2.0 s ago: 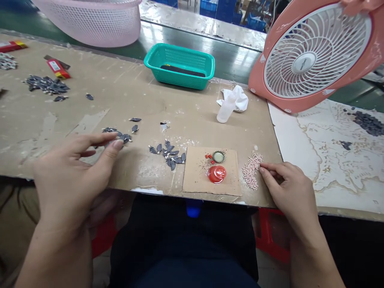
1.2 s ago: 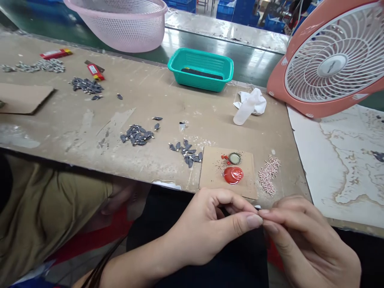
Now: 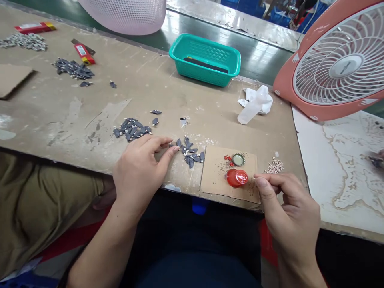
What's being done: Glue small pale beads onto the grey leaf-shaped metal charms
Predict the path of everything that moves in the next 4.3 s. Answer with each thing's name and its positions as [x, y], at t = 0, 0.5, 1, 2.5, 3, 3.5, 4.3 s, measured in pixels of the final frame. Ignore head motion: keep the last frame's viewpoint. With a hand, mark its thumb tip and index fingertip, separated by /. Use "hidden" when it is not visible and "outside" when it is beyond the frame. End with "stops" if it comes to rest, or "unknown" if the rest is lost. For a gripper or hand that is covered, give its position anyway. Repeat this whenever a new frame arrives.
grey leaf-shaped metal charm: [173, 144] [173, 152] [173, 152] [239, 204] [247, 213] [245, 211] [243, 220]
small pale bead: [253, 178] [248, 174] [248, 174] [272, 205] [254, 212] [251, 211] hidden
left hand: [173, 146]/[173, 144] [172, 157]/[172, 154] [172, 157]/[173, 153] [247, 210]/[243, 207] [263, 231]/[253, 213] [261, 228]/[249, 214] [257, 228]/[252, 228]
right hand: [258, 180]/[255, 182] [253, 176]/[251, 182] [252, 175]/[252, 182] [279, 200]/[268, 206] [257, 212]/[252, 212] [254, 213]/[250, 212] [247, 218]/[244, 215]

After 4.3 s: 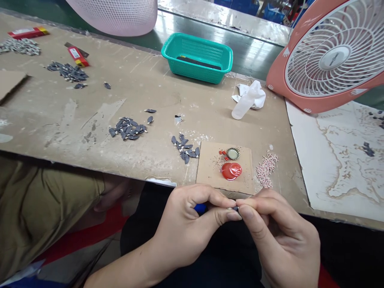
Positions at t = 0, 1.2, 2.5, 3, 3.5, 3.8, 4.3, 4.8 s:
grey leaf-shaped metal charm: [235, 209] [234, 208] [236, 209] [238, 218] [234, 214] [232, 219] [219, 246] [230, 231]
left hand: [249, 216]/[243, 216] [248, 215]/[236, 216] [249, 214]/[232, 218] [249, 219]/[231, 221] [247, 229]/[230, 228] [237, 222]/[231, 229] [241, 250]/[229, 244] [238, 232]/[232, 233]
right hand: [239, 207]/[236, 204] [239, 205]/[238, 214] [240, 206]/[238, 217] [248, 214]/[244, 224] [242, 214]/[239, 227] [240, 216]/[233, 225] [228, 240]/[225, 254] [234, 233]/[232, 246]

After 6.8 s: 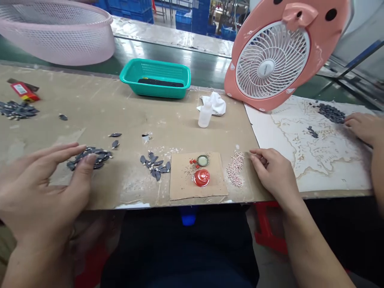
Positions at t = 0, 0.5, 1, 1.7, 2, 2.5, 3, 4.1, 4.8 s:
grey leaf-shaped metal charm: hidden hidden hidden hidden hidden [148, 163] [148, 163] [140, 171] [157, 192]
small pale bead: hidden hidden [225, 205] [200, 215] [195, 214] [215, 179] [210, 177] [209, 177] [214, 183]
right hand: [252, 157]/[249, 154] [246, 156]/[244, 157] [234, 198]/[231, 198] [203, 218]/[198, 222] [201, 213]/[200, 219] [218, 179]/[217, 184] [213, 179]/[215, 180] [208, 179]/[214, 180] [215, 182]/[214, 186]

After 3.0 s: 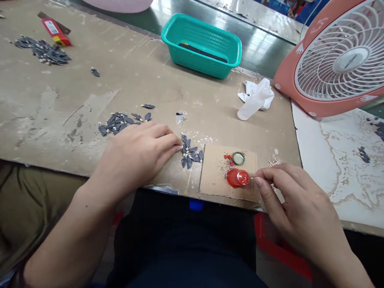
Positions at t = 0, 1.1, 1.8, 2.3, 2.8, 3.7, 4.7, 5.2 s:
grey leaf-shaped metal charm: [183, 147] [177, 151] [205, 185] [246, 214] [246, 213] [245, 217] [248, 225] [189, 165]
small pale bead: [251, 178] [249, 176] [270, 190] [253, 213] [250, 214] hidden hidden hidden
left hand: [179, 146]/[177, 148] [174, 152]/[181, 150] [204, 183]/[206, 181] [248, 217]/[254, 209] [250, 217]/[257, 212] [248, 218]/[262, 221] [244, 220]/[263, 227] unknown
right hand: [257, 181]/[256, 182] [251, 180]/[254, 182] [272, 190]/[268, 194] [255, 213]/[255, 218] [254, 217]/[254, 221] [249, 215]/[249, 223] [252, 220]/[251, 223] [290, 176]/[286, 172]

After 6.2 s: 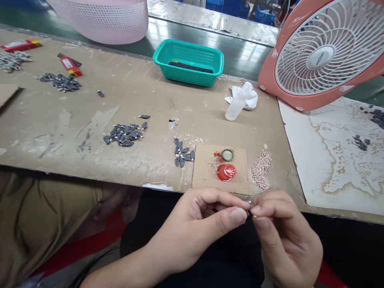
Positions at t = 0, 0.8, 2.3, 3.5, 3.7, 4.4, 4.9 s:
grey leaf-shaped metal charm: hidden hidden [177, 163] [178, 164] [176, 167] [213, 194] [223, 201]
small pale bead: [254, 216] [228, 208] [236, 170] [234, 171] [242, 171] [243, 180] [256, 206]
left hand: [249, 213]/[259, 215] [229, 200]/[223, 217] [169, 168]/[169, 168] [173, 167]/[175, 152] [178, 170]/[183, 163] [216, 198]/[214, 194] [225, 208]/[224, 202]
right hand: [255, 217]/[253, 220] [230, 209]/[227, 209] [241, 171]/[240, 171] [240, 172]/[239, 171] [246, 173]/[246, 174] [247, 184]/[244, 184] [257, 205]/[256, 208]

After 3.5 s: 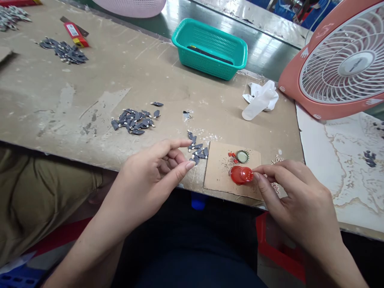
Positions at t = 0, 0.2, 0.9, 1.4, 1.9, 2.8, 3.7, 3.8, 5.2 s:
grey leaf-shaped metal charm: [194, 159] [196, 163] [237, 197] [246, 206] [248, 212] [248, 213] [255, 220] [255, 221] [168, 127]
small pale bead: [251, 174] [262, 175] [259, 184] [282, 215] [254, 211] [250, 212] hidden hidden hidden
left hand: [189, 162]/[192, 147] [197, 167]/[203, 159] [238, 202]/[240, 199] [248, 213]/[248, 208] [253, 218]/[257, 212] [252, 217]/[259, 214] [247, 216]/[256, 227] [247, 216]/[255, 228] [165, 126]/[156, 118]
right hand: [259, 175]/[257, 174] [267, 177]/[266, 178] [264, 188]/[261, 188] [281, 214]/[284, 218] [257, 211]/[257, 213] [252, 213]/[253, 215] [260, 223]/[262, 220] [260, 223]/[261, 222] [294, 177]/[290, 174]

